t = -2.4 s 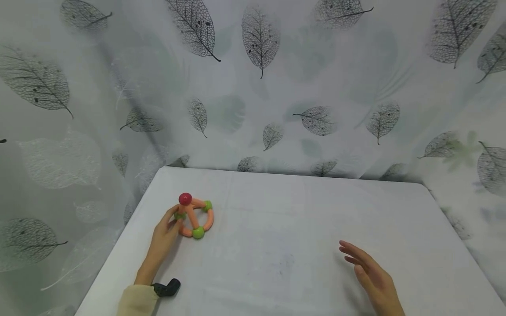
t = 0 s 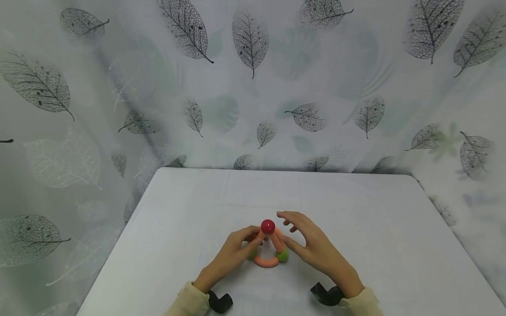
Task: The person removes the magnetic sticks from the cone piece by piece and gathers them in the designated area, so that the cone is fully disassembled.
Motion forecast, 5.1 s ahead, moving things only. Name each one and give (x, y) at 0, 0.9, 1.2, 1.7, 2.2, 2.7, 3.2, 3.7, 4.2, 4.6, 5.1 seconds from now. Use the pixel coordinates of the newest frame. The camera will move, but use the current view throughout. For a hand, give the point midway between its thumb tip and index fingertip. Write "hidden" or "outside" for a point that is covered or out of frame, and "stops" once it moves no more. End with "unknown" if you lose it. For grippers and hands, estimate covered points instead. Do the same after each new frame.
red magnetic ball: (268, 226) (280, 228) (281, 229) (281, 231) (282, 231) (285, 231) (294, 223) (312, 211) (307, 207) stops
straight orange magnetic stick: (277, 243) hidden hidden hidden hidden hidden (289, 243) (288, 242) (288, 242) (288, 241) (284, 238)
straight orange magnetic stick: (191, 199) (191, 199) (191, 199) (191, 199) (191, 199) (191, 199) (191, 199) (279, 227) (279, 227) (279, 226) (277, 223)
straight orange magnetic stick: (259, 240) hidden hidden hidden hidden hidden (273, 241) (272, 243) (272, 244) (271, 242) (267, 237)
green magnetic ball: (251, 255) (263, 259) (263, 259) (263, 259) (263, 259) (263, 259) (263, 259) (263, 260) (264, 260) (261, 257) (259, 250)
green magnetic ball: (282, 256) (293, 257) (293, 257) (293, 257) (293, 257) (293, 257) (293, 257) (295, 255) (295, 255) (294, 254) (290, 253)
curved orange magnetic stick: (266, 262) (280, 266) (280, 266) (280, 266) (280, 266) (280, 266) (280, 266) (280, 266) (280, 266) (279, 265) (274, 260)
curved orange magnetic stick: hidden hidden hidden hidden hidden hidden hidden (262, 243) (262, 243) (263, 235) (263, 229)
left hand: (268, 237) (280, 238) (280, 238) (280, 239) (280, 239) (281, 239) (279, 247) (272, 254) (272, 256) (270, 253) (266, 247)
right hand: (281, 228) (278, 231) (280, 232) (282, 235) (282, 235) (285, 233) (293, 227) (312, 213) (309, 207) stops

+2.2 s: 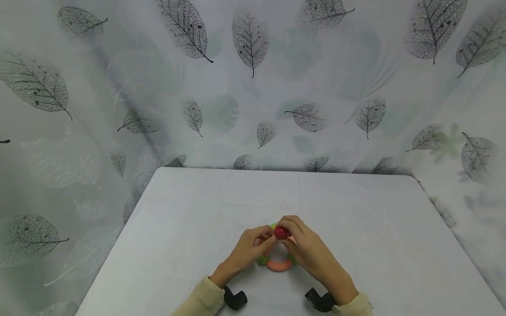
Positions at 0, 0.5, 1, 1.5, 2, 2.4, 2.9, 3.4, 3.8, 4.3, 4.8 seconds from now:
red magnetic ball: (281, 232) (284, 232) (293, 225) (311, 212) (306, 208) (304, 209) stops
straight orange magnetic stick: hidden hidden (289, 244) (287, 242) (287, 243) (287, 242) (284, 239) (280, 235) (278, 231) (275, 227) (274, 228)
straight orange magnetic stick: hidden hidden (279, 228) (278, 227) (279, 228) (278, 227) (277, 224) (277, 218) (275, 214) stops
straight orange magnetic stick: hidden hidden (272, 242) (271, 243) (271, 244) (270, 243) (267, 237) (264, 229) (262, 224) (260, 221) (261, 220)
green magnetic ball: (263, 260) (263, 260) (263, 260) (262, 261) (263, 260) (260, 258) (258, 250) (255, 239) (254, 234) (252, 231) (251, 231)
green magnetic ball: (293, 258) (293, 258) (293, 258) (294, 256) (294, 256) (293, 255) (289, 253) (285, 250) (282, 246) (280, 243) (279, 243)
green magnetic ball: (274, 227) (274, 227) (274, 227) (272, 229) (272, 229) (273, 227) (273, 224) (276, 219) (276, 217) stops
curved orange magnetic stick: (278, 267) (278, 267) (278, 267) (279, 267) (279, 267) (278, 265) (273, 261) (267, 253) (265, 249) stops
curved orange magnetic stick: hidden hidden hidden (291, 239) (291, 238) (291, 237) (289, 236) (288, 234) (286, 231) (282, 228) hidden
curved orange magnetic stick: hidden hidden hidden (261, 243) (261, 244) (263, 236) (263, 229) (263, 223) (262, 219) stops
left hand: (280, 240) (280, 240) (278, 248) (271, 254) (271, 256) (269, 253) (265, 248) (261, 237) (260, 233) (258, 229) (258, 229)
right hand: (281, 236) (285, 234) (292, 228) (311, 214) (309, 207) (306, 209) (305, 208) (306, 206) (300, 206) (283, 226) (275, 233)

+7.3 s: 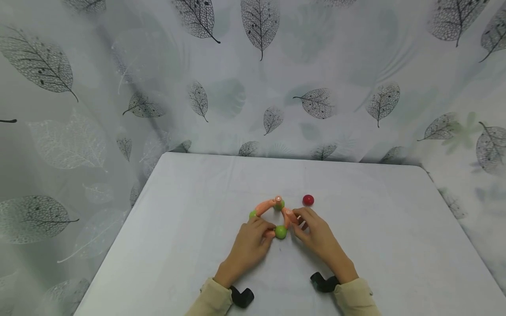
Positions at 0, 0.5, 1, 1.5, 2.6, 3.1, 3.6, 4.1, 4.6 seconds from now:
straight orange magnetic stick: (293, 218) (304, 214) (310, 214) (315, 213) stops
straight orange magnetic stick: (278, 201) (276, 202) (278, 205) (279, 209) (279, 214) (280, 217) (279, 221) stops
green magnetic ball: (254, 215) (251, 213) (253, 210) (255, 209) (259, 205) (264, 206) (270, 207) stops
green magnetic ball: (281, 232) (275, 232) (269, 234) (266, 236) hidden hidden hidden hidden hidden
green magnetic ball: (279, 205) (278, 205) (282, 209) (284, 214) (284, 222) (286, 227) (285, 234) stops
curved orange magnetic stick: (270, 233) (265, 234) hidden hidden hidden (255, 213) (259, 212) stops
curved orange magnetic stick: (286, 220) (284, 219) (282, 226) (281, 231) (275, 235) (274, 238) stops
curved orange magnetic stick: (263, 205) (262, 204) (267, 204) (270, 205) (276, 208) (282, 212) stops
right hand: (294, 221) (310, 218) (318, 217) (323, 216) (322, 213) (299, 221) (285, 229) stops

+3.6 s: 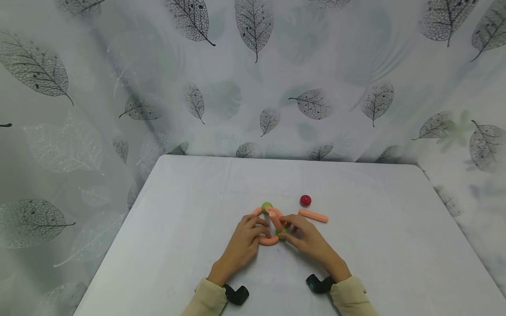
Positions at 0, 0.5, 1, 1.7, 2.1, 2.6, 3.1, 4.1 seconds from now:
straight orange magnetic stick: (276, 221) (277, 223) (278, 222) (278, 225) (285, 218) (302, 227) (310, 230) (312, 231)
curved orange magnetic stick: (279, 213) (279, 213) (279, 213) (279, 213) (279, 213) (281, 220) stops
left hand: (265, 236) (273, 239) (274, 240) (273, 239) (273, 239) (270, 241) (267, 242) (261, 224)
right hand: (282, 230) (282, 231) (283, 230) (281, 229) (292, 226) (311, 231) (322, 236) (325, 237)

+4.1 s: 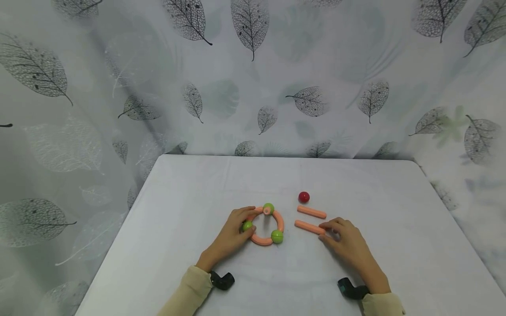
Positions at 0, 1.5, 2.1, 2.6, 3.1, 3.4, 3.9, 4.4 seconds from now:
straight orange magnetic stick: (266, 211) (269, 221) (269, 225) (272, 223) (273, 221) (274, 220) (275, 219) (300, 202)
green magnetic ball: (268, 208) (272, 218) hidden hidden (270, 221) stops
green magnetic ball: (248, 227) (249, 236) stops
green magnetic ball: (277, 236) (278, 250) stops
curved orange magnetic stick: (256, 212) (259, 219) stops
curved orange magnetic stick: (261, 241) (260, 251) stops
curved orange magnetic stick: (280, 219) (282, 236) hidden hidden (282, 238) stops
right hand: (323, 233) (277, 219) (272, 226) (272, 226) (273, 224) (273, 224) (275, 221) (302, 208)

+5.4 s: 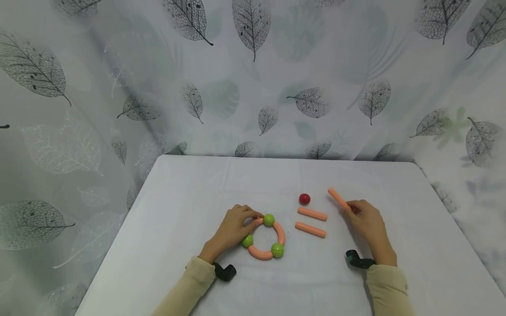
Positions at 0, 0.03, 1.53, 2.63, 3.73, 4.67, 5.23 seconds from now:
green magnetic ball: (269, 220) (269, 220) (266, 217) (255, 219) stops
green magnetic ball: (277, 250) (277, 250) (275, 245) (277, 241) (277, 238) (282, 234) (275, 204)
curved orange magnetic stick: (256, 222) (256, 222) (252, 221) (246, 225) (246, 226) (243, 224) (242, 223)
curved orange magnetic stick: (281, 233) (281, 232) (277, 229) (270, 225) stops
left hand: (264, 221) (264, 221) (264, 249) (271, 256) (272, 252) (269, 253) (269, 247)
right hand: (347, 207) (347, 208) (334, 224) (283, 240) (276, 241) (282, 236) (276, 206)

